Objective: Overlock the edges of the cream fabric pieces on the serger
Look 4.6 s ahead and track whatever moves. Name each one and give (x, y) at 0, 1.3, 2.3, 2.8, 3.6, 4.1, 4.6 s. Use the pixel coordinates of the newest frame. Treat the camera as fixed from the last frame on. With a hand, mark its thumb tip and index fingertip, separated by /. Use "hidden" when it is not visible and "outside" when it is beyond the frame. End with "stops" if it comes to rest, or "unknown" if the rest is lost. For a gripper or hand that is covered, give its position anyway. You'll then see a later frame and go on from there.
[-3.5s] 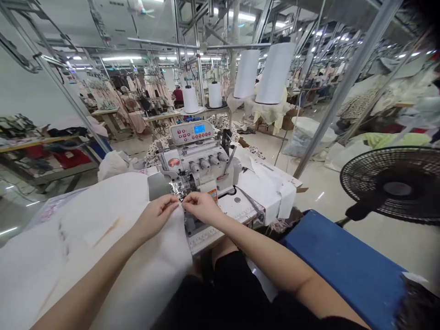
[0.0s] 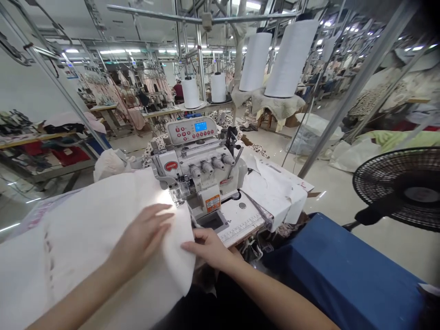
cream fabric piece: (141, 261) (144, 248) (138, 229) (133, 221) (115, 239) (124, 238) (129, 233)
left hand: (164, 222)/(172, 213) (133, 230)/(126, 230) (177, 225)/(187, 208) (174, 222)/(187, 209) (169, 268)/(179, 262) (170, 278)/(185, 272) (170, 265)/(177, 262)
right hand: (182, 246)/(187, 250) (177, 239)/(195, 246) (176, 243)/(184, 248) (178, 237)/(190, 243) (190, 273)/(175, 274) (192, 282)/(185, 284) (191, 271)/(182, 271)

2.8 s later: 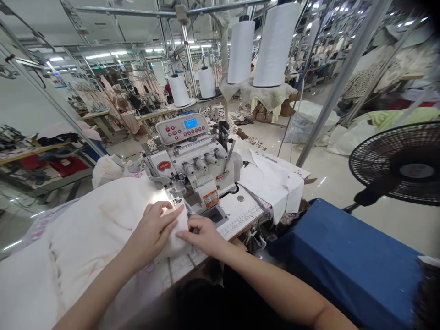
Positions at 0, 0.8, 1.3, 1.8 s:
cream fabric piece: (131, 225) (112, 243) (120, 241) (125, 235)
left hand: (172, 221)/(184, 208) (169, 265)/(178, 259) (170, 274)/(184, 268) (170, 263)/(176, 259)
right hand: (177, 235)/(190, 239) (190, 268)/(175, 270) (191, 276)/(184, 279) (190, 265)/(181, 267)

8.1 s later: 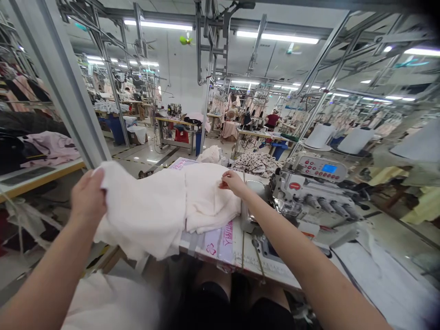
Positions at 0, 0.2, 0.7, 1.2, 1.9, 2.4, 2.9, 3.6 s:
cream fabric piece: (212, 202) (210, 201) (211, 209) (219, 206) (222, 205) (220, 207) hidden hidden
cream fabric piece: (141, 211) (141, 215) (144, 214) (159, 205) (164, 206) (174, 205) (200, 179) (275, 215)
left hand: (105, 167)/(109, 173) (191, 167)/(188, 167) (196, 183)/(196, 187) (220, 175)/(219, 173) (220, 172)/(219, 171) (219, 168)/(217, 171) (211, 78)/(201, 80) (319, 83)/(285, 90)
right hand: (223, 179)/(221, 177) (219, 178)/(216, 174) (219, 184)/(220, 186) (223, 179)/(219, 177) (222, 171)/(225, 172) (220, 175)/(224, 174) (227, 206)/(212, 198) (273, 211)/(263, 204)

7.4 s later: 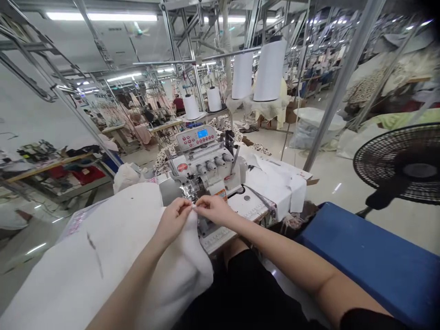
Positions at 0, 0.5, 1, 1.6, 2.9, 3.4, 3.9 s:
cream fabric piece: (168, 266) (170, 260) (159, 269) (166, 263) (154, 250) (162, 248) (168, 241)
left hand: (190, 206)/(193, 207) (184, 204)/(185, 200) (183, 202)/(186, 198) (191, 217)/(196, 208) unknown
right hand: (195, 209)/(196, 207) (195, 203)/(198, 203) (199, 196)/(198, 198) (202, 245)/(207, 246) (201, 253)/(207, 247) (199, 221)/(206, 232) (191, 231)/(198, 240)

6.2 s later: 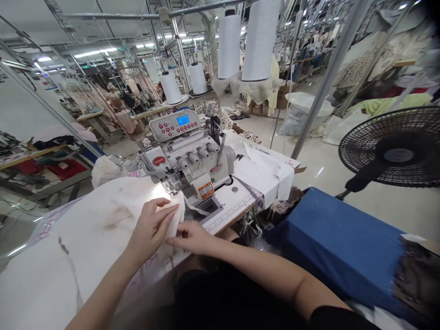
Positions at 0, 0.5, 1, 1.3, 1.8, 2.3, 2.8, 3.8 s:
cream fabric piece: (134, 220) (128, 229) (131, 236) (131, 235) (134, 235) (145, 224) (130, 221) (136, 225)
left hand: (170, 217)/(179, 207) (159, 262)/(159, 252) (144, 281)/(159, 268) (171, 286)/(183, 273) (174, 216)/(180, 205) (147, 214)/(147, 198) (100, 194)/(98, 195) (174, 247)/(182, 246)
right hand: (168, 241)/(175, 241) (171, 251)/(175, 246) (182, 267)/(178, 266) (183, 265)/(185, 272) (181, 272)/(194, 278) (185, 241)/(198, 241) (182, 242)/(193, 241) (193, 234)/(195, 232)

